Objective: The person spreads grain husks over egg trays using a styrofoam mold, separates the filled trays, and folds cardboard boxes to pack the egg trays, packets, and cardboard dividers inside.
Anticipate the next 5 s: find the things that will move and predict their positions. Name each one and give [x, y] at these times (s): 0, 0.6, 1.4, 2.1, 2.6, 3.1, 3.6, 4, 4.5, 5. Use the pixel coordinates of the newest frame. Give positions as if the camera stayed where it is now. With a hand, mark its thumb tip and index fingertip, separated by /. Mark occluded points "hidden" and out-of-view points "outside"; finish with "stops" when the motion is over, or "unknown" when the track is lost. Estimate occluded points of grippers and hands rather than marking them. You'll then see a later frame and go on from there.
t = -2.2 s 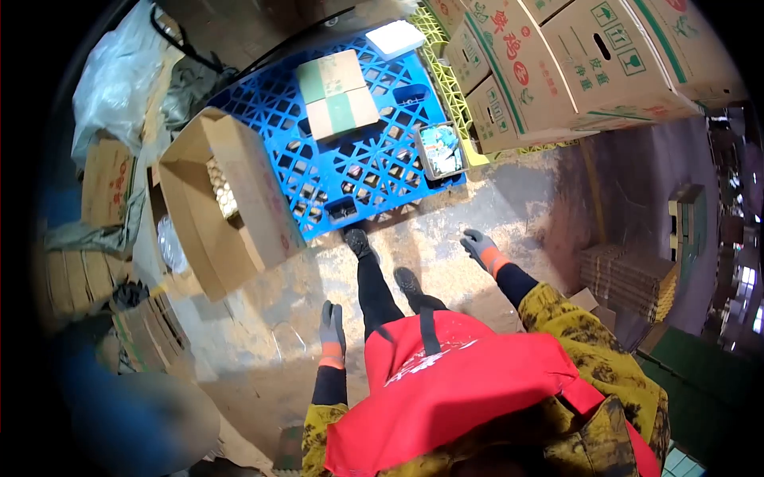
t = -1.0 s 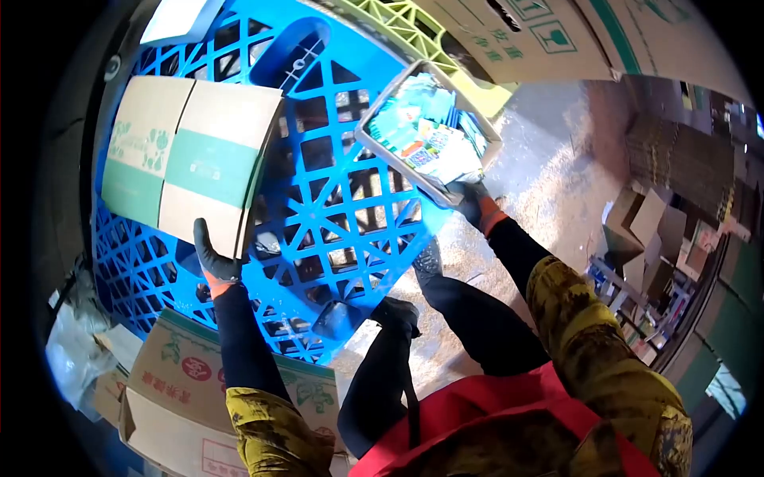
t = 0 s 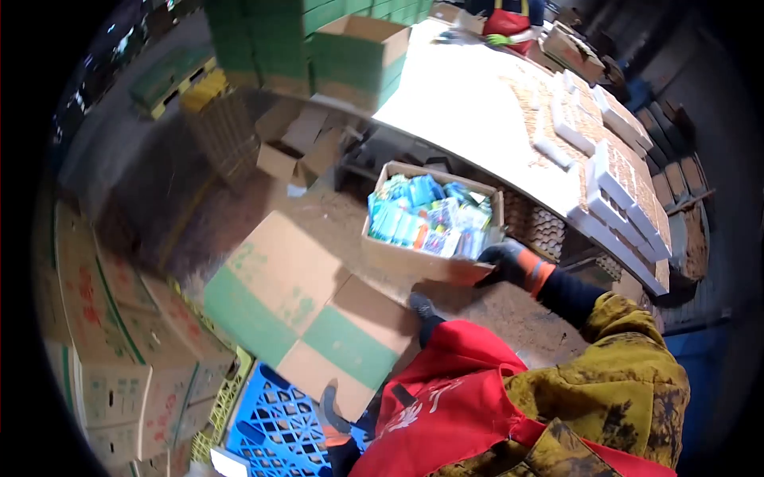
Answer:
stack of flattened green and brown cartons: [308, 320] [395, 267] [417, 256] stops
small box of colorful packets: [432, 222] [427, 212] [335, 189] hidden hidden hidden hidden hidden hidden [327, 191]
bunch of gray cardboard dividers: hidden hidden hidden [237, 187] [237, 187] [251, 179] [250, 181] [230, 210] [181, 242] [188, 214]
left hand: [344, 372]/[337, 360] [420, 313]/[417, 313] [294, 328]/[294, 324] [183, 296]/[188, 297] [207, 202]/[210, 206] [224, 194]/[233, 187] [236, 196]/[242, 192] [221, 223]/[227, 222] [188, 278]/[193, 279] [209, 334]/[218, 329]
right hand: [493, 264]/[493, 249] [459, 260]/[455, 248] [355, 232]/[353, 216] [207, 239]/[210, 242] [237, 188]/[246, 182] [262, 163]/[262, 158] [242, 179]/[244, 174] [221, 189]/[226, 182] [163, 226]/[168, 211] [144, 247]/[151, 220]

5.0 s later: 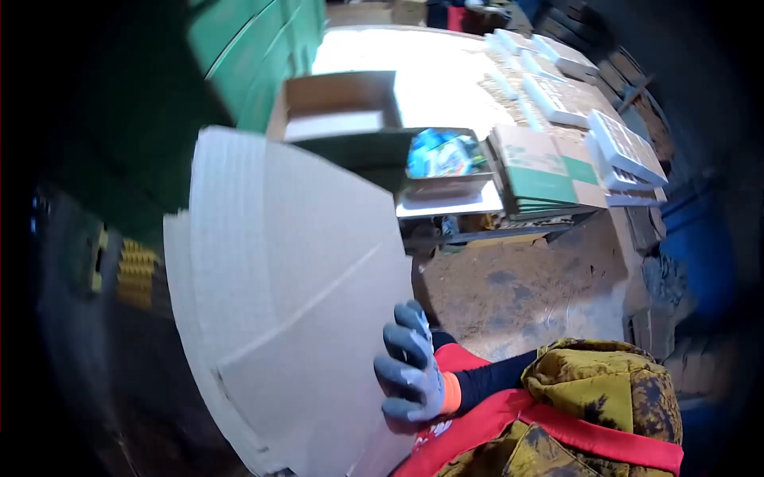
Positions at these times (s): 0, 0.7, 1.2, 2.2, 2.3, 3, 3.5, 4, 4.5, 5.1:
bunch of gray cardboard dividers: [298, 298] [493, 83] [480, 80] stops
green and brown carton: hidden hidden [538, 176] [589, 121] [582, 126] [571, 130] [575, 133] [578, 117] [553, 147] [551, 147]
left hand: [451, 388]/[445, 376] [461, 80]/[452, 79] [518, 145]/[496, 129] [571, 92]/[564, 96] [567, 93]/[558, 96] [585, 117]/[573, 125] [579, 105]/[561, 80] [575, 78]/[561, 71] [543, 114]/[532, 102] [537, 122]/[527, 107]
right hand: [382, 398]/[368, 355] [528, 50]/[523, 46] [584, 169]/[594, 165] [608, 112]/[606, 87] [610, 126]/[606, 100] [630, 136]/[617, 119] [600, 112]/[596, 92] [613, 114]/[603, 116] [629, 154]/[626, 150] [641, 168]/[635, 168]

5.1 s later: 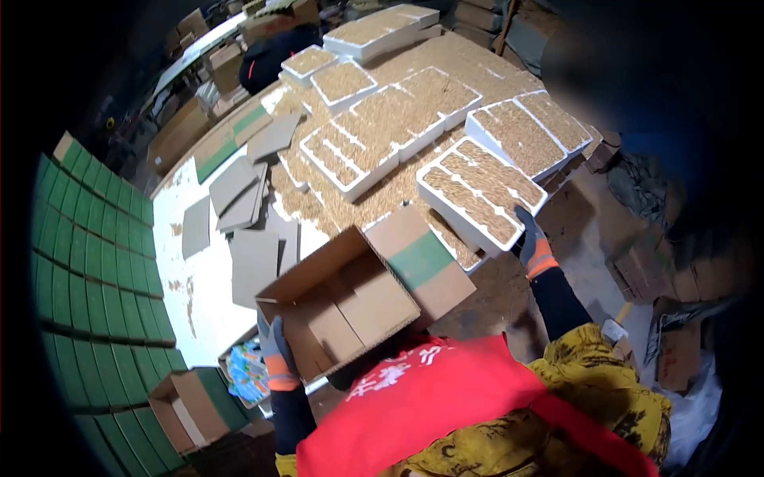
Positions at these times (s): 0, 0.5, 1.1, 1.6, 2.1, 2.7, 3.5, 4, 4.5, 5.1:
green and brown carton: [338, 303] [343, 308] [356, 295] [356, 295] [356, 295] [356, 295] [365, 298] [348, 304] [166, 387] [152, 394]
white foam egg tray filled with husks: [481, 191] [407, 219] [363, 282] [361, 299] [361, 299] [361, 299] hidden hidden hidden hidden
gray cardboard divider sheet: hidden [254, 269] [254, 269] [254, 269] [248, 276] [273, 173] [382, 289] [357, 290] [165, 391] [151, 405]
small colorful packet: hidden hidden hidden hidden [265, 365] [209, 341] hidden hidden hidden hidden
left hand: [284, 325]/[267, 306] [282, 322]/[272, 303] [260, 350]/[251, 340] [275, 377]/[270, 375] [264, 370]/[259, 376] [218, 367]/[213, 348] [334, 329]/[319, 320] [305, 342]/[288, 330] [188, 474]/[184, 466] [185, 473]/[183, 461]
right hand: [519, 212]/[512, 206] [497, 231]/[479, 218] [385, 253]/[394, 236] [277, 240]/[286, 232] [268, 238]/[251, 247] [367, 176]/[349, 156] [414, 239]/[406, 219] [396, 255]/[385, 257] [196, 359]/[196, 369] [172, 367]/[175, 368]

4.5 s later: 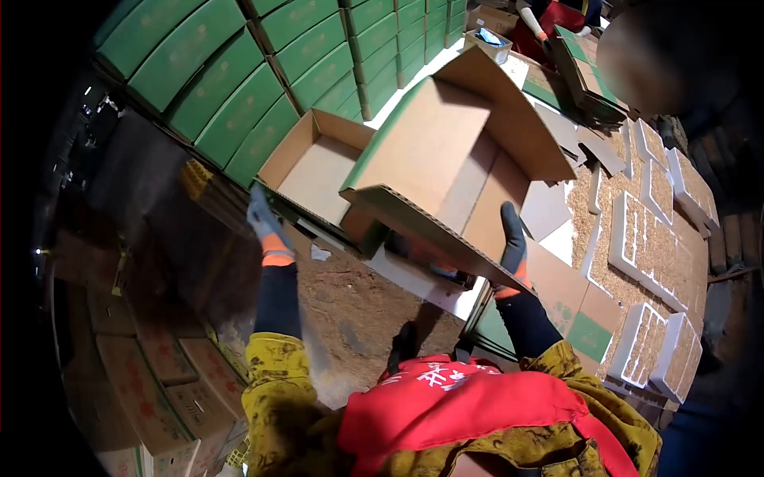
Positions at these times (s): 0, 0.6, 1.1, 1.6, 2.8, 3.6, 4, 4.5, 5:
green and brown carton: [454, 173] [403, 143] [338, 160] stops
gray cardboard divider sheet: [469, 181] [402, 149] [313, 158] stops
green and brown carton: [552, 302] [552, 302] [552, 302] [552, 302] [618, 324] [620, 338] [594, 328] [578, 325] [588, 316]
left hand: [253, 201]/[253, 189] [256, 198]/[268, 188] [277, 208]/[282, 199] [388, 280]/[372, 256] [600, 287]/[595, 250] [608, 267]/[588, 254] [602, 287]/[577, 297] [573, 292]/[539, 267] [522, 258]/[534, 267]
right hand: [510, 208]/[486, 205] [463, 169]/[448, 167] [380, 164]/[414, 161] [552, 294]/[570, 277] [652, 332]/[657, 319] [631, 383]/[635, 380] [606, 354]/[619, 329] [625, 354]/[630, 327] [601, 374]/[614, 362]

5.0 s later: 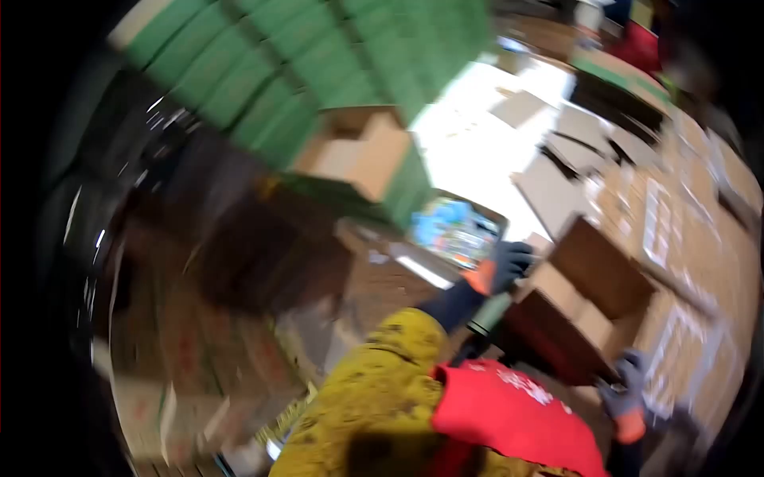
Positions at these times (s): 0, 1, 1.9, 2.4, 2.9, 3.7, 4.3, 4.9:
green and brown carton: [579, 304] [575, 312] [584, 328] [577, 316] [569, 314] [569, 314] [569, 314] [568, 320]
white foam egg tray filled with husks: [675, 355] [678, 337] [589, 317] [575, 311] [568, 305] [568, 305] [568, 305] hidden
brown cardboard divider sheet: [549, 194] [549, 194] [549, 194] [549, 194] [549, 194] [631, 199] [584, 299] [573, 314]
left hand: [513, 241]/[527, 252] [550, 263]/[543, 237] [544, 242]/[554, 241] [551, 262]/[552, 238] [471, 250]/[454, 234] [449, 236]/[449, 236] [530, 277]/[538, 254] [548, 312]/[534, 276]
right hand: [599, 382]/[615, 368] [652, 380]/[671, 367] [640, 344]/[660, 321] [615, 312]/[627, 315] [574, 226]/[593, 197] [663, 237]/[664, 228] [595, 352]/[591, 340] [590, 338]/[612, 334]

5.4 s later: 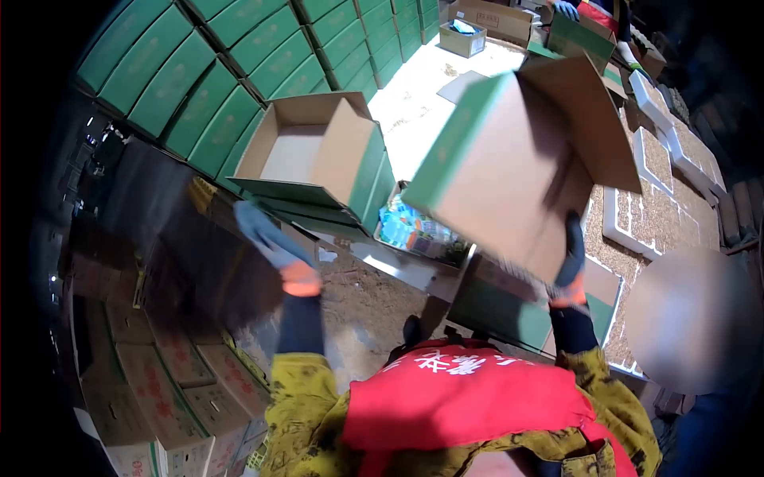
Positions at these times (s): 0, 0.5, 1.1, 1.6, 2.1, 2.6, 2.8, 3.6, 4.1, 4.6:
green and brown carton: [519, 167] [293, 123] stops
brown cardboard divider sheet: [428, 211] [271, 121] hidden hidden hidden hidden [268, 124] [268, 124] [268, 124] hidden
green and brown carton: [525, 302] [525, 302] [525, 302] [528, 293] [556, 272] [571, 275] [578, 272] [560, 273] [548, 290] [524, 279]
left hand: [265, 219]/[259, 198] [236, 188]/[250, 176] [253, 194]/[252, 186] [514, 280]/[491, 256] [523, 247]/[510, 230] [581, 268]/[562, 259] [586, 249]/[567, 236] [564, 299]/[557, 269] [549, 268]/[512, 245] [525, 262]/[534, 239]
right hand: [574, 220]/[544, 208] [334, 121]/[360, 120] [398, 202]/[417, 170] [597, 300]/[620, 297] [650, 302]/[651, 292] [615, 298]/[648, 262] [599, 333]/[613, 306] [605, 321]/[615, 288] [613, 323]/[619, 299] [574, 369]/[584, 352]

